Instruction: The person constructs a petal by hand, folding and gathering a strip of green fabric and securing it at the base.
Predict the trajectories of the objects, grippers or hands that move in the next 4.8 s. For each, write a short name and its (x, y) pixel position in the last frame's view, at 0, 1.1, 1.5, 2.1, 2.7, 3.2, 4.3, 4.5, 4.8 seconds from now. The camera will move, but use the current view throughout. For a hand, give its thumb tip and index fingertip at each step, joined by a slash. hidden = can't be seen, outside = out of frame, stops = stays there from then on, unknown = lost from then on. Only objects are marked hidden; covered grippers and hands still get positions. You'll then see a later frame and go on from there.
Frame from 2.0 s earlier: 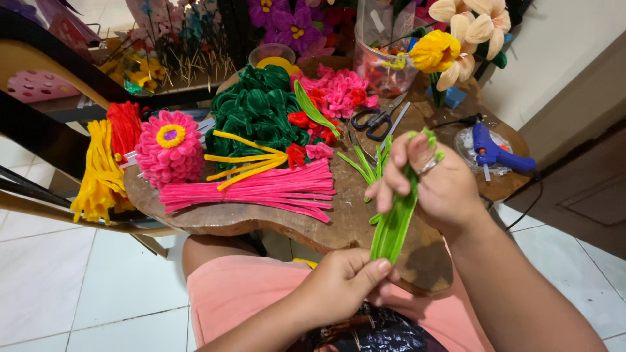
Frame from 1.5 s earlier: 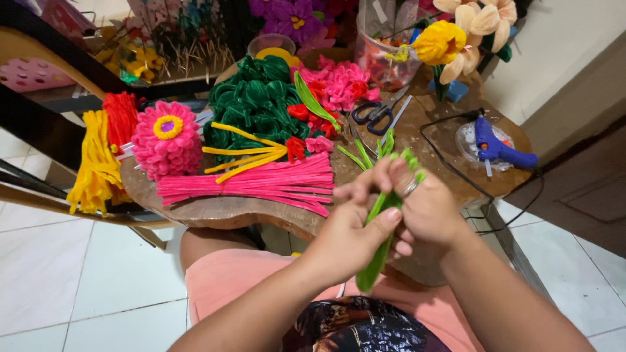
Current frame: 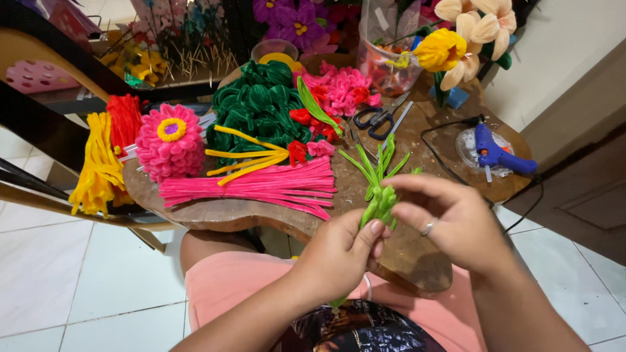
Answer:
light green pipe-cleaner petal bundle: (362, 242) (370, 253) (369, 274) (383, 311) (380, 281) (377, 269) (380, 289) (377, 270) (368, 251)
left hand: (379, 223)/(387, 239) (392, 240)/(395, 256) (401, 257)/(389, 277) (410, 311)/(409, 331) (402, 269)/(409, 289) (408, 257)/(398, 284) (412, 256)/(419, 277) (404, 234)/(414, 251) (385, 216)/(401, 224)
right hand: (397, 209)/(387, 186) (408, 217)/(406, 215) (401, 236)/(393, 237) (419, 260)/(407, 271) (440, 278)/(392, 237) (424, 257)/(409, 245) (426, 246)/(399, 248) (414, 229)/(397, 228) (398, 211)/(396, 208)

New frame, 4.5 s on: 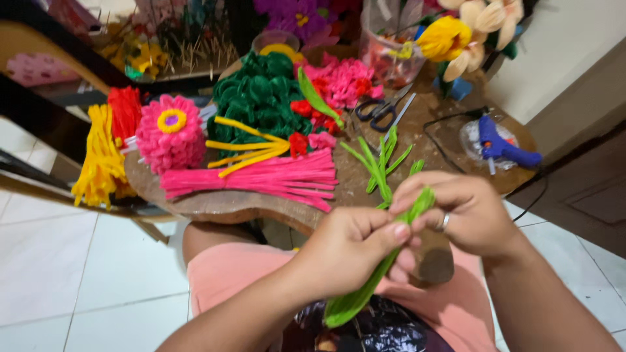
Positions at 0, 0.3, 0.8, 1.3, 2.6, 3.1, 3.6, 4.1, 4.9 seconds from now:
light green pipe-cleaner petal bundle: (379, 262) (370, 243) (363, 227) (354, 253) (382, 296) (367, 243) (349, 242) (364, 243) (354, 196)
left hand: (407, 227)/(417, 244) (388, 208)/(404, 216) (383, 208)/(395, 198) (389, 218)/(397, 230) (413, 284)/(417, 301) (399, 228)/(394, 235) (387, 214)/(392, 229) (397, 243)/(376, 249) (401, 226)/(404, 230)
right hand: (417, 221)/(399, 220) (400, 203)/(398, 200) (401, 208)/(399, 215) (407, 225)/(397, 204) (450, 281)/(423, 263) (412, 229)/(406, 237) (408, 227)/(416, 180) (415, 246)/(405, 232) (412, 228)/(410, 259)

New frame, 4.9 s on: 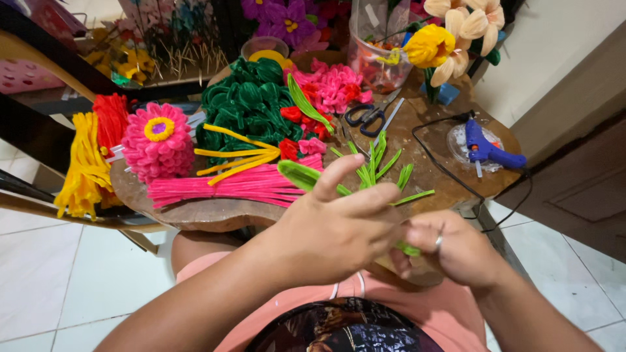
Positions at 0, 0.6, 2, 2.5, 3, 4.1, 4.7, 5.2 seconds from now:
light green pipe-cleaner petal bundle: (342, 203) (338, 178) (426, 193) (423, 213) (438, 228) (440, 194) (447, 187) (439, 192)
left hand: (388, 233)/(393, 236) (394, 211)/(390, 217) (372, 253)/(369, 254) (363, 257)/(374, 227) (374, 260)/(388, 277) (382, 252)/(400, 256) (393, 241)/(383, 259) (385, 241)/(388, 230)
right hand: (400, 234)/(400, 265) (409, 230)/(410, 247) (415, 172)/(397, 177) (444, 178)/(421, 173) (507, 220)/(457, 181) (379, 242)/(365, 202) (433, 172)/(421, 168) (500, 158)/(473, 131)

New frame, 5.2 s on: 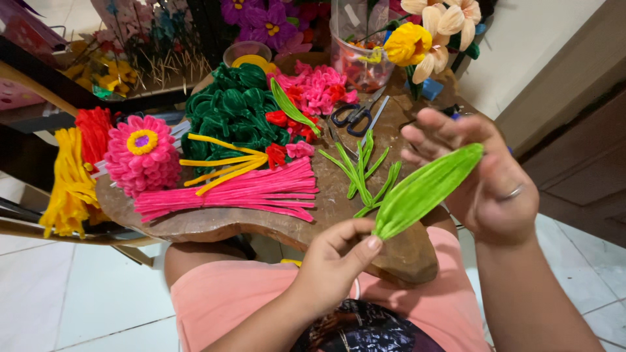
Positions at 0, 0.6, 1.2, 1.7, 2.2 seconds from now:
light green pipe-cleaner petal bundle: (427, 191) (411, 172) (397, 179) (418, 177) (416, 194)
left hand: (377, 243)/(380, 231) (373, 229)/(377, 207) (364, 237)/(364, 228) (375, 238)/(371, 232) (362, 242)/(365, 236)
right hand: (481, 157)/(453, 131) (388, 214)/(368, 200) (469, 152)/(424, 125) (382, 206)/(361, 206) (538, 138)/(430, 107)

